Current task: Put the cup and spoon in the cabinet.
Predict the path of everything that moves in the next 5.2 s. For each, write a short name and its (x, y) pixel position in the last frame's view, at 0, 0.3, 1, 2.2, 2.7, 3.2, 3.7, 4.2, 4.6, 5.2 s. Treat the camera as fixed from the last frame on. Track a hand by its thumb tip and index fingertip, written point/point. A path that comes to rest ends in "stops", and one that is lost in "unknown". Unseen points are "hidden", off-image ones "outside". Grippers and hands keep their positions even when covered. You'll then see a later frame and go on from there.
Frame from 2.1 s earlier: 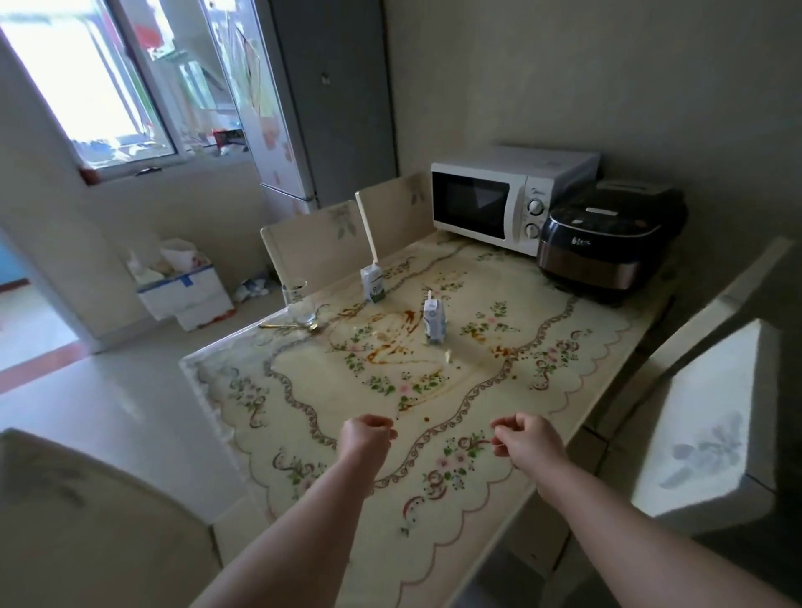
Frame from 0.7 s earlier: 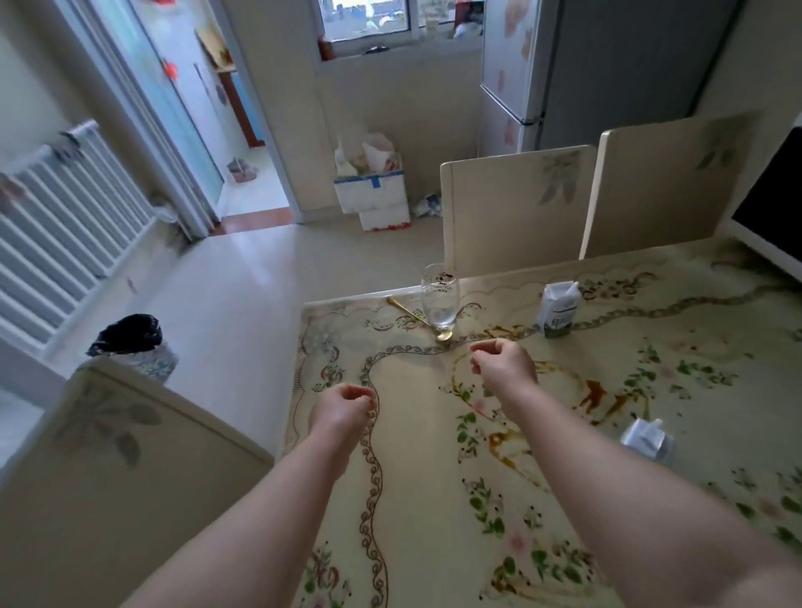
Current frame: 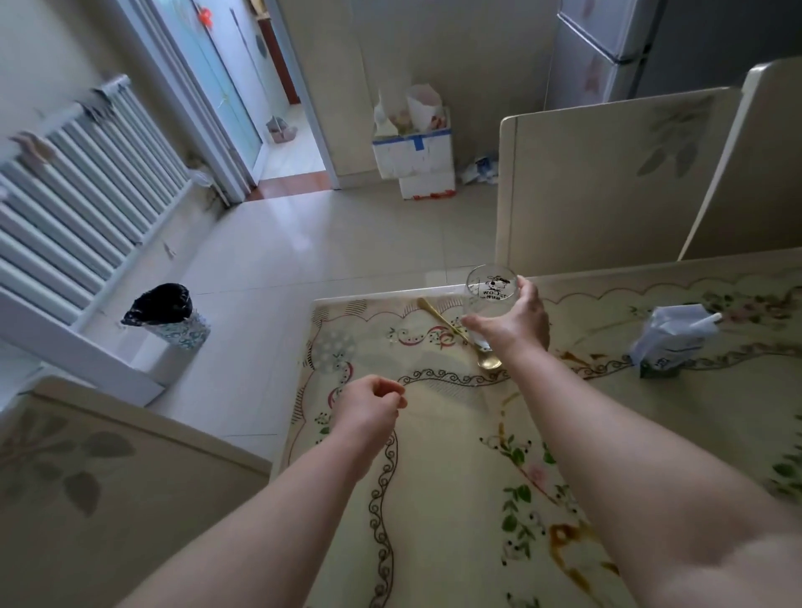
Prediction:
clear glass cup: (491, 298) (498, 300) (528, 405) (521, 426) (501, 465) outside hidden hidden hidden hidden
long golden spoon: (460, 333) (460, 333) (460, 333) (455, 339) (422, 332) (401, 434) hidden hidden hidden hidden
left hand: (391, 396)/(405, 390) (395, 394)/(409, 389) (449, 345)/(446, 349) (457, 321)/(452, 328) (425, 323)/(423, 317) (411, 423)/(410, 378) unknown
right hand: (461, 313)/(518, 277) (466, 313)/(519, 284) (486, 436)/(551, 377) (489, 462)/(546, 391) (462, 520)/(531, 427) outside/(586, 600) unknown

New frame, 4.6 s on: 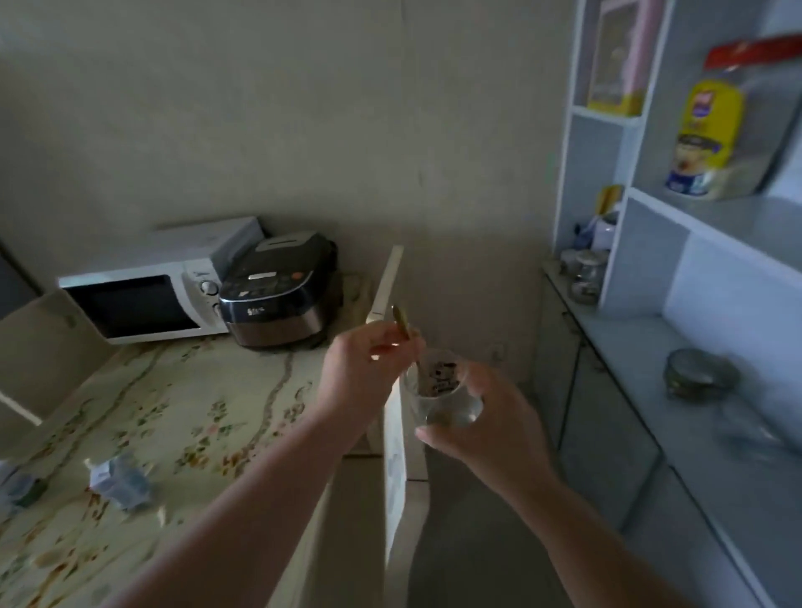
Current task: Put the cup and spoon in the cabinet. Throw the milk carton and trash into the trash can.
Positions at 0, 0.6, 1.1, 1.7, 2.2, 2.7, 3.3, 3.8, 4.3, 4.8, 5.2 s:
clear glass cup: (442, 390) (600, 363) (651, 344) (641, 322) (650, 330) (666, 327) (659, 325) (659, 325) hidden hidden hidden
long golden spoon: (412, 352) (588, 327) (659, 309) (653, 297) (660, 311) (677, 310) (664, 319) (664, 319) hidden hidden hidden
left hand: (421, 343)/(419, 335) (558, 286)/(556, 293) (587, 282)/(596, 290) (598, 281)/(602, 281) (588, 288)/(591, 286) (594, 288)/(596, 288) (561, 266)/(565, 269) (432, 317)/(438, 321) (218, 474)/(228, 476) outside outside/(39, 607)
right hand: (419, 427)/(444, 377) (595, 375)/(614, 341) (632, 347)/(666, 324) (617, 313)/(649, 305) (624, 316)/(657, 316) (643, 313)/(679, 322) (608, 304)/(604, 297) (473, 333)/(467, 326) (266, 429)/(263, 428) (177, 522)/(168, 523) (170, 497)/(158, 498)

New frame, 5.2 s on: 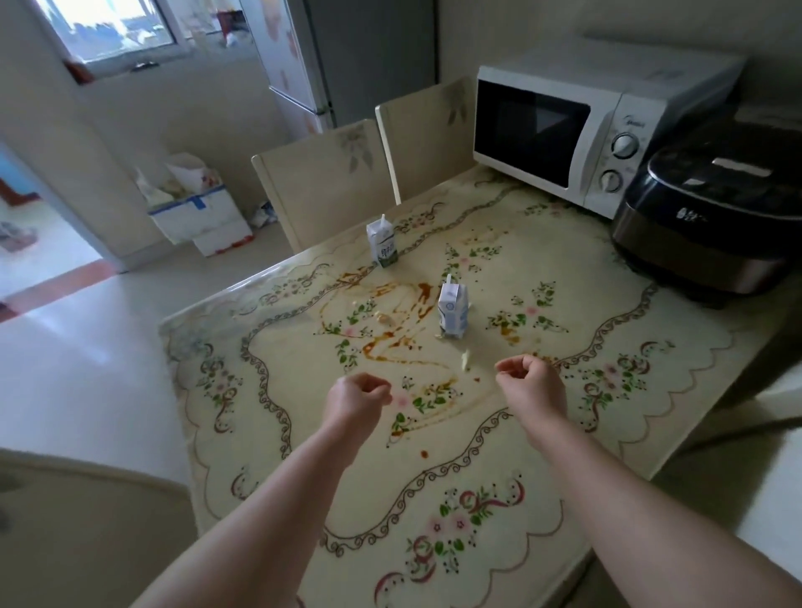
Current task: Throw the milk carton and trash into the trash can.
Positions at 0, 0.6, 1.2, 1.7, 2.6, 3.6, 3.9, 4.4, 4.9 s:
long white food scrap: (465, 360) (465, 360) (463, 353) (496, 299) hidden (493, 356) (493, 364) (457, 376) (438, 361)
small pale food scrap: hidden (470, 301) (470, 301) (470, 301) (466, 306) (487, 349) (488, 356) (454, 369) (437, 355)
small yellowish food scrap: (439, 336) (439, 336) (439, 336) (439, 336) (439, 336) (436, 335) (436, 341) (437, 364) (427, 357)
left hand: (389, 384)/(394, 384) (399, 352)/(403, 352) (406, 348)/(410, 348) (420, 340)/(422, 341) (415, 326)/(420, 325) (438, 330)/(435, 321) (437, 331)/(431, 333) (437, 354)/(432, 355) (375, 320)/(375, 320)
right hand: (503, 373)/(496, 368) (457, 348)/(474, 350) (463, 346)/(468, 341) (496, 302)/(502, 295) (466, 302)/(465, 299) (481, 336)/(466, 329) (479, 339)/(464, 337) (445, 353)/(433, 349) (425, 342)/(415, 336)

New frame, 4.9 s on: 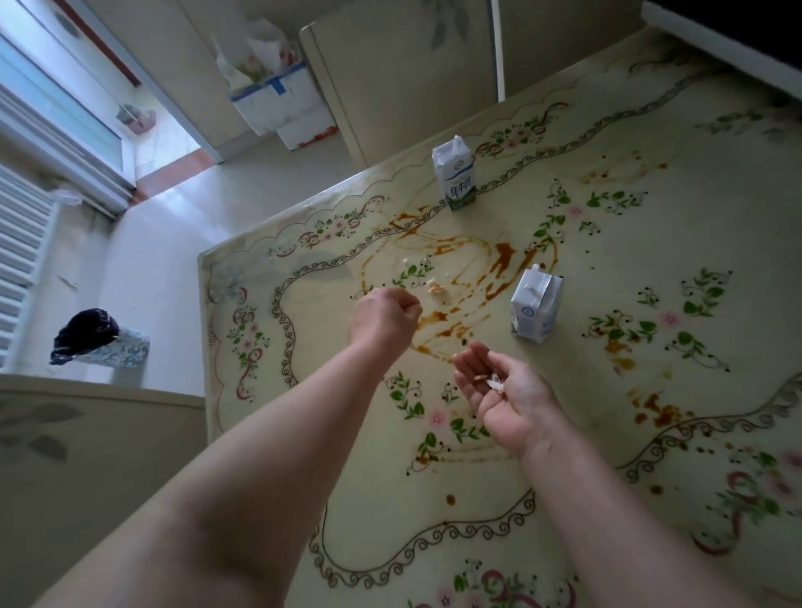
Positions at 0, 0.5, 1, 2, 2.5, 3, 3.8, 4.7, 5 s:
white and blue milk carton: (536, 303) (536, 303) (536, 303) (536, 303) (536, 303) (536, 303) (529, 307) (551, 203) (549, 206)
long white food scrap: (495, 385) (481, 364) (485, 366) (480, 375) hidden hidden hidden hidden hidden
small pale food scrap: (495, 377) (480, 356) (483, 357) hidden hidden hidden hidden hidden hidden
small yellowish food scrap: (480, 377) (466, 358) (470, 359) hidden hidden hidden hidden hidden hidden
beige food chunk: (436, 290) (437, 279) (429, 273) (471, 367) (581, 406) hidden hidden hidden hidden
left hand: (420, 302)/(421, 301) (442, 274)/(433, 262) (425, 273)/(427, 275) (413, 297)/(419, 291) (471, 301)/(480, 298) (454, 306)/(462, 303) (442, 305)/(447, 296) (467, 182)/(414, 168) (476, 177)/(436, 154)
right hand: (482, 353)/(468, 345) (467, 332)/(452, 324) (470, 335)/(455, 326) (463, 341)/(449, 334) (558, 369)/(562, 368) (552, 319)/(578, 294) (517, 316)/(546, 287) (542, 207)/(568, 190) (539, 212)/(564, 196)

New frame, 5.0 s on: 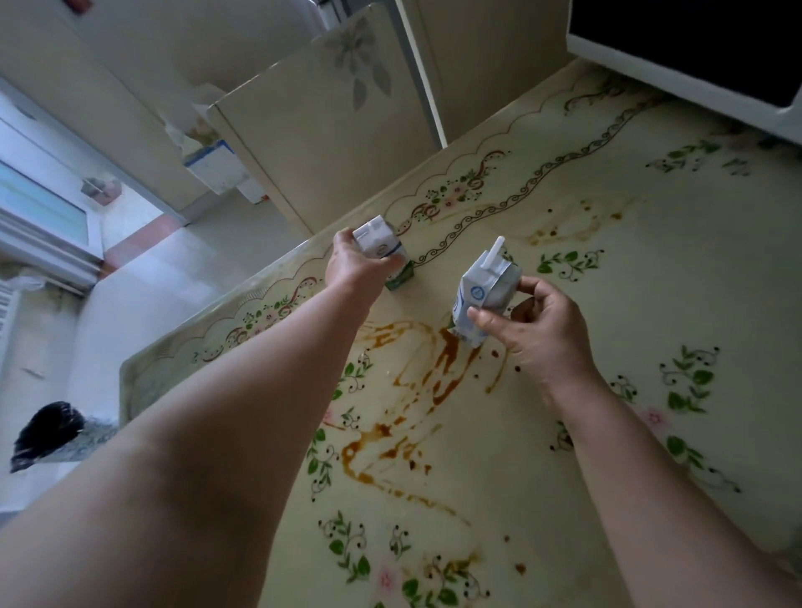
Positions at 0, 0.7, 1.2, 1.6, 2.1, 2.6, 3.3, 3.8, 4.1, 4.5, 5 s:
white and green milk carton: (383, 252) (337, 306) (215, 460) outside hidden outside outside outside outside outside outside
white and blue milk carton: (485, 295) (471, 348) (351, 497) outside outside outside outside outside outside outside outside
left hand: (403, 258)/(358, 233) (350, 310)/(316, 297) (216, 477)/(184, 455) outside unknown
right hand: (471, 309)/(499, 283) (453, 364)/(486, 331) (318, 532)/(363, 472) outside unknown

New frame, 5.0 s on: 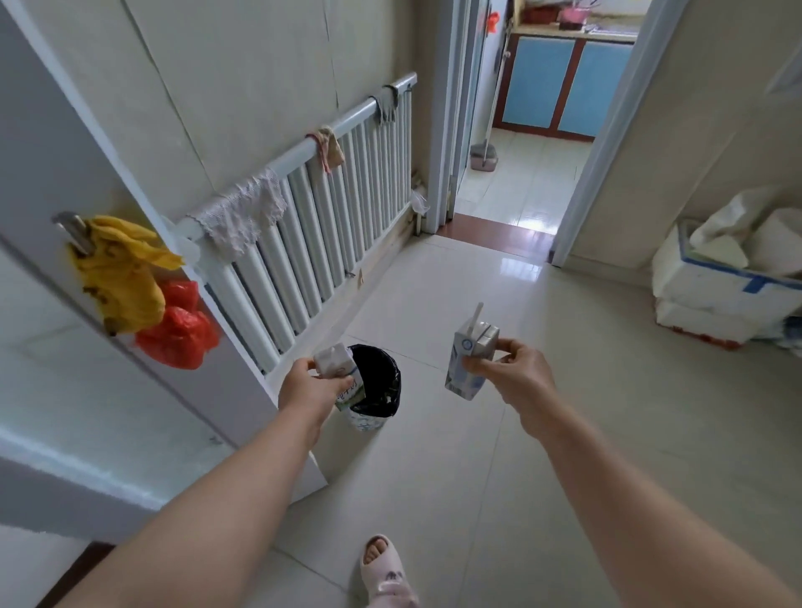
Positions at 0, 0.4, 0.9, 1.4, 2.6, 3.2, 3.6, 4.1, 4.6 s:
white and green milk carton: (340, 375) (331, 361) (335, 364) (357, 383) stops
white and blue milk carton: (471, 359) (427, 339) (401, 322) (402, 328) (370, 361) (371, 373) stops
long white food scrap: hidden hidden hidden hidden hidden (377, 305) (356, 320) hidden hidden
beige food chunk: hidden hidden hidden hidden hidden (377, 302) (349, 314) hidden hidden
left hand: (354, 378)/(326, 363) (337, 320)/(313, 318) (352, 289)/(333, 288) (343, 308)/(331, 315) (312, 301)/(308, 306) (322, 292)/(321, 296) (320, 299)/(318, 304) (324, 288)/(323, 289) (322, 271)/(323, 272)
right hand: (465, 359)/(479, 343) (407, 299)/(418, 291) (393, 259)/(397, 254) (388, 262)/(392, 256) (353, 306)/(361, 299) (380, 289)/(365, 299) (363, 286)/(367, 311) (376, 300)/(366, 304) (356, 286)/(358, 292)

